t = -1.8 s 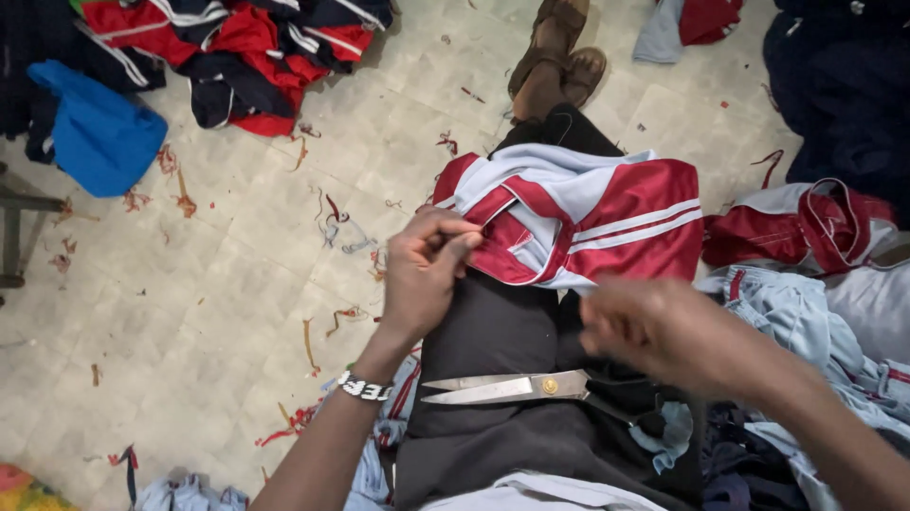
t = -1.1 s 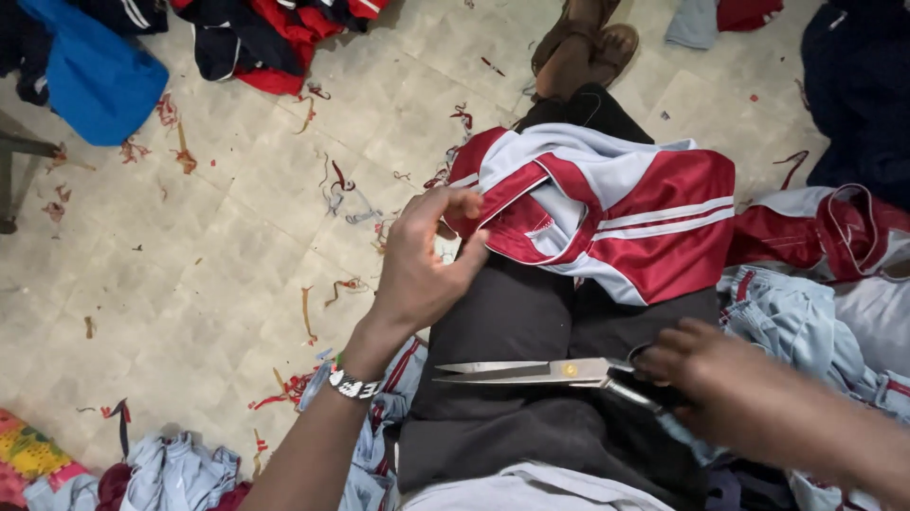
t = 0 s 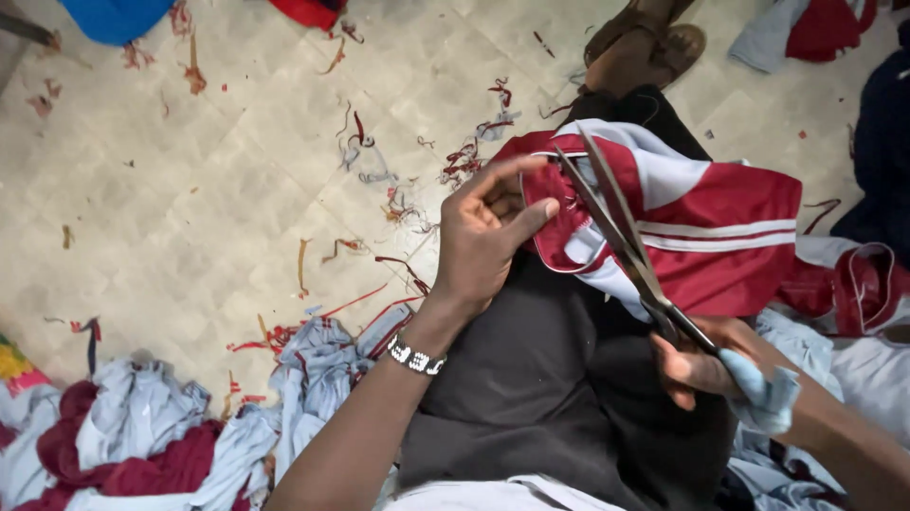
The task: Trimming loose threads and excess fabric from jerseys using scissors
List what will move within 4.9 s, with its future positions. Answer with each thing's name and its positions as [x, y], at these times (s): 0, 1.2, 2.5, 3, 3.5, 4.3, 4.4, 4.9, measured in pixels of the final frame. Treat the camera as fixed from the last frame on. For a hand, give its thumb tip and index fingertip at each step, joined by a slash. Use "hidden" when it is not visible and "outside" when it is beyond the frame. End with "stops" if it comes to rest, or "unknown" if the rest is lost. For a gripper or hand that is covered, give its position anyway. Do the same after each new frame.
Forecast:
large metal scissors: [644, 284] [622, 312] [637, 321] [631, 260] [623, 247] [641, 324] [638, 328] [583, 406]
left hand: [554, 214]/[543, 162] [506, 210]/[508, 212] [476, 210]/[482, 209] [535, 203]/[528, 150] [537, 198]/[533, 170] [491, 211]/[496, 210] [494, 221]/[496, 220] [446, 208]/[424, 161]
right hand: [663, 367]/[668, 374] [663, 415]/[676, 408] [707, 432]/[697, 418] [693, 349]/[674, 376] [705, 325]/[675, 363] [720, 426]/[704, 428] [724, 425]/[705, 428] [694, 466]/[661, 425]

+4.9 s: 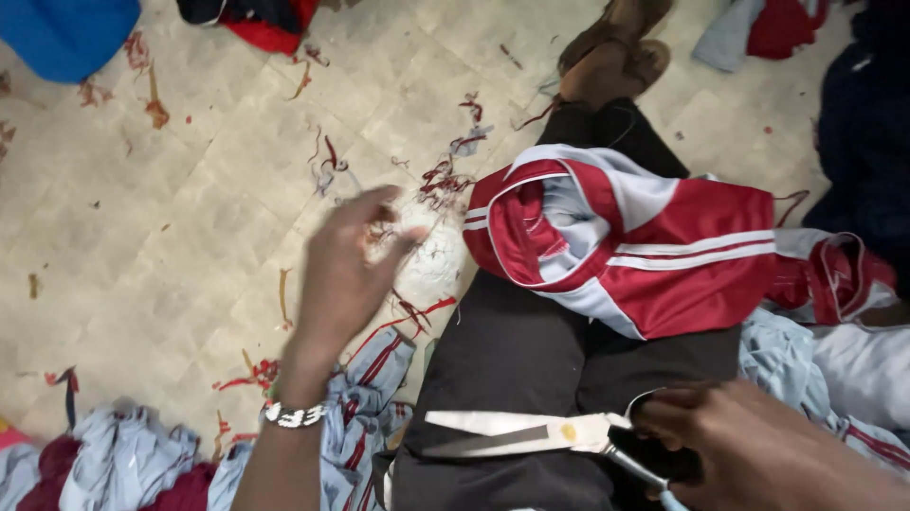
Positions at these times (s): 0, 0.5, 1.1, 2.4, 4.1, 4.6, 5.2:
large metal scissors: [572, 433] outside stops
red and white jersey: [626, 241] [749, 242] [743, 427] hidden outside [841, 228] outside
red and white jersey: [832, 277] [832, 277] [832, 277] [874, 240] hidden [760, 320] [750, 259]
left hand: [422, 238]/[397, 192] outside [892, 397]/outside [879, 367]/[907, 369] [881, 397]/outside [804, 190]/[761, 188] [831, 169]/[831, 187]
right hand: [688, 483]/[653, 442] [753, 310]/[823, 218] [776, 401]/[764, 378] [882, 253]/[894, 268] unknown

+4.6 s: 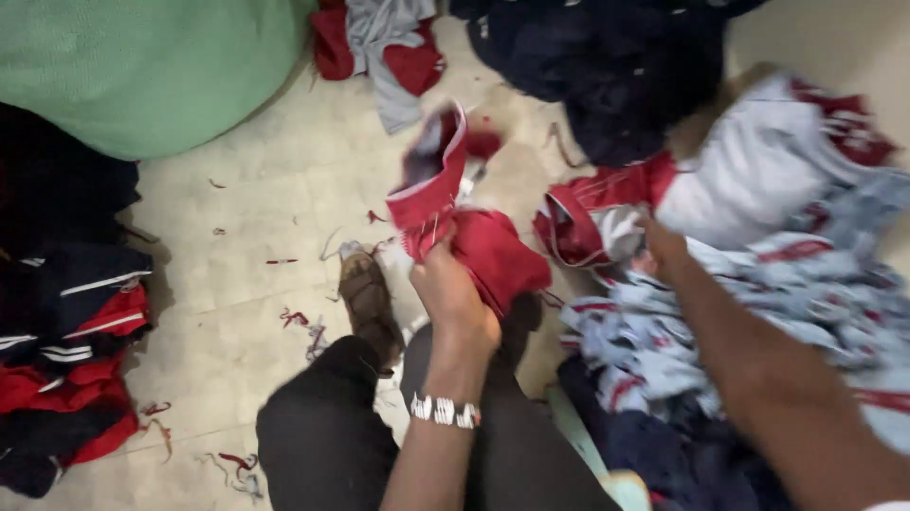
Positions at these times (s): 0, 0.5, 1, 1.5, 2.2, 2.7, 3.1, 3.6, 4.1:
red and white jersey: [476, 234] [456, 158] [431, 206] [426, 299] outside stops
red and white jersey: [604, 216] [561, 172] [547, 166] [665, 66] outside [441, 357] outside outside outside
left hand: [443, 222]/[440, 226] [440, 196]/[460, 196] [418, 223]/[435, 224] [411, 248]/[399, 242] [287, 426]/[145, 353] [298, 424]/[289, 387] [345, 323]/[367, 294] [343, 340]/[377, 304] [213, 406]/[244, 396]
right hand: [631, 208]/[636, 223] [596, 218]/[634, 205] [624, 157]/[610, 145] outside [330, 172]/[353, 183] [531, 224]/[501, 207] [399, 255]/[351, 248] [338, 392]/[344, 376] [440, 204]/[435, 188]

